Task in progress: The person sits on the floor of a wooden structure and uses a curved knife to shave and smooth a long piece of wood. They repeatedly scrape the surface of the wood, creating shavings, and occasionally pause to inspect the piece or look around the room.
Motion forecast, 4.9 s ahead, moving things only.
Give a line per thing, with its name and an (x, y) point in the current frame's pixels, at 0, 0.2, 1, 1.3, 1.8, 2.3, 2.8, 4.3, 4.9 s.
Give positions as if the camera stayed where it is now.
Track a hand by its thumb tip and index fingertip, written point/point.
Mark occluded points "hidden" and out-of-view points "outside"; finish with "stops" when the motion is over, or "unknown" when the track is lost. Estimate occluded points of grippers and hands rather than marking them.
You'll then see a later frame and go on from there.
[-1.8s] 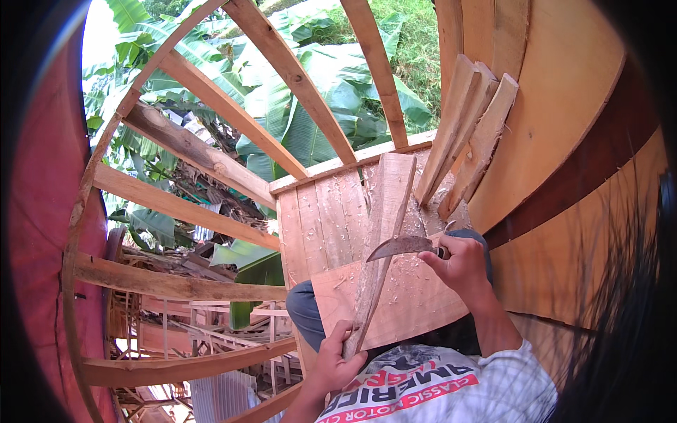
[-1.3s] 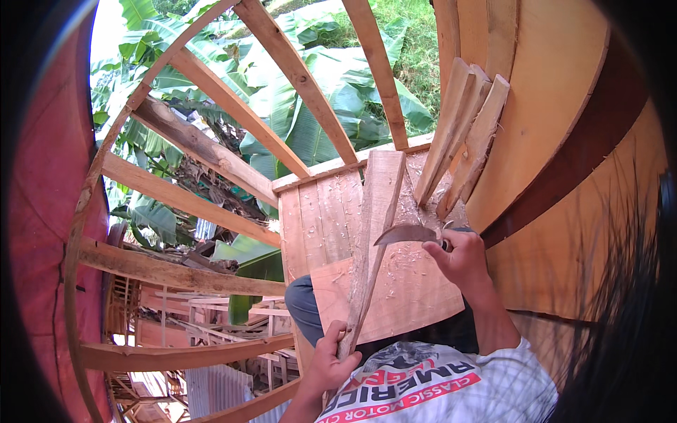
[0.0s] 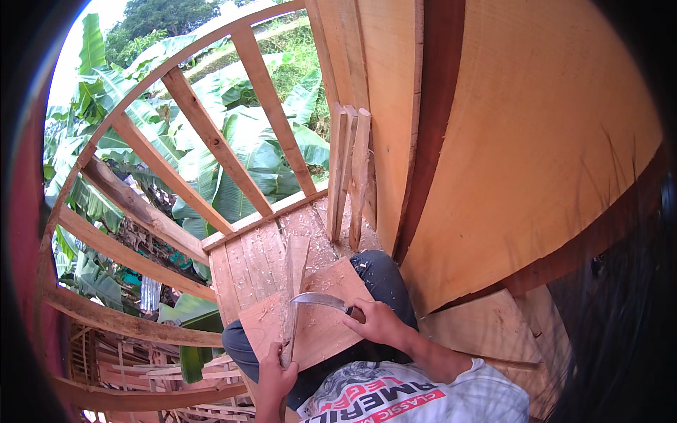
curved knife: (329, 301) (341, 290) (328, 298) hidden hidden hidden hidden hidden hidden
long piece of wood with a bark edge: (292, 298) (299, 296) (335, 271) stops
left hand: (292, 362)/(283, 346) (292, 361)/(284, 345) (349, 324)/(347, 293) (507, 331)/(524, 333) (547, 257)/(549, 238) (545, 250)/(544, 239) (550, 255)/(565, 239) (550, 254)/(585, 248) (542, 251)/(539, 233)
right hand: (344, 320)/(353, 315) (359, 317)/(357, 296) (345, 332)/(333, 311) (344, 329)/(331, 307) (347, 325)/(333, 303) (350, 322)/(337, 299) (353, 320)/(338, 297) (353, 316)/(339, 292) (351, 314)/(337, 290)

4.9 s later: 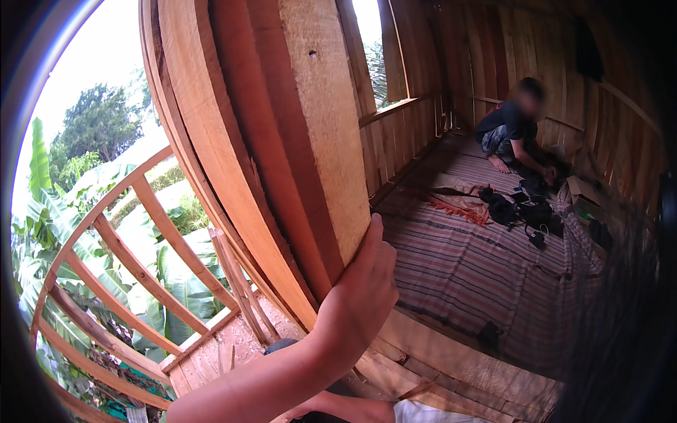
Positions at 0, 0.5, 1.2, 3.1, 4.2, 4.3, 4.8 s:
curved knife: hidden hidden (283, 380) (235, 384) (234, 353) (238, 351) (235, 387)
long piece of wood with a bark edge: (226, 360) (226, 360) (236, 414) (228, 381) (231, 379) (237, 380) (237, 381)
left hand: (368, 285)/(358, 272) (372, 291)/(368, 265) outside outside outside outside outside
right hand: (281, 395)/(263, 378) (279, 401)/(260, 384) (293, 390)/(287, 382) (236, 389)/(259, 377) (236, 365)/(261, 358) (240, 360)/(264, 354) (239, 375)/(261, 366)

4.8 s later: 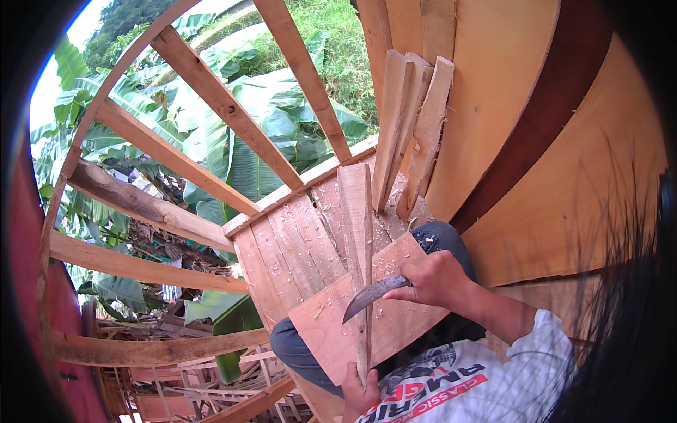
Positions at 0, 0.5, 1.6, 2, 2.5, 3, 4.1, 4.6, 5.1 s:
curved knife: (379, 289) (387, 278) (413, 269) (408, 298) (414, 297) (423, 295) (453, 283) (461, 290) (468, 275)
long piece of wood with a bark edge: (361, 269) (386, 268) (373, 281) (385, 274) (397, 267) (401, 270) (414, 268) (425, 273) (402, 287)
left hand: (376, 367)/(365, 369) (380, 373)/(369, 373) (370, 389)/(350, 385) (374, 387)/(352, 385) (378, 380)/(358, 372) (378, 377)/(361, 372) (385, 369)/(361, 356) (401, 355)/(385, 347) (387, 373)/(368, 379)
right hand: (394, 273)/(423, 262) (406, 273)/(431, 266) (420, 297)/(448, 281) (424, 293)/(451, 274) (434, 283)/(457, 271) (446, 277)/(463, 269) (428, 313)/(433, 311) (438, 323)/(436, 314) (471, 295)/(479, 283)

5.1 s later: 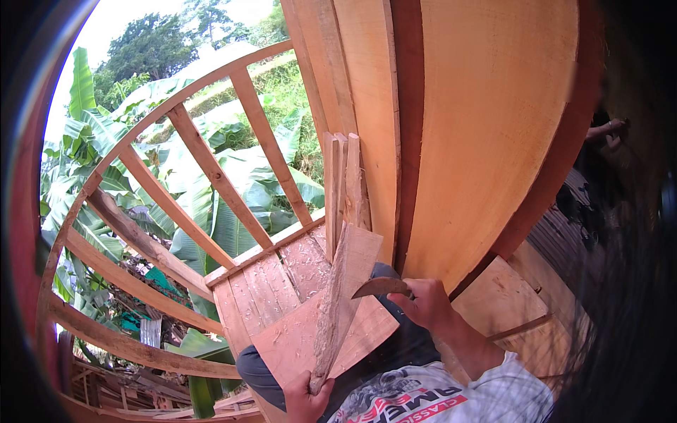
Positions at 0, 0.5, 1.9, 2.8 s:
curved knife: (385, 286) (367, 291) (367, 314) (362, 314)
right hand: (387, 298)/(400, 294) (371, 304)/(394, 299) (382, 311)/(397, 306) (364, 326)/(385, 315)

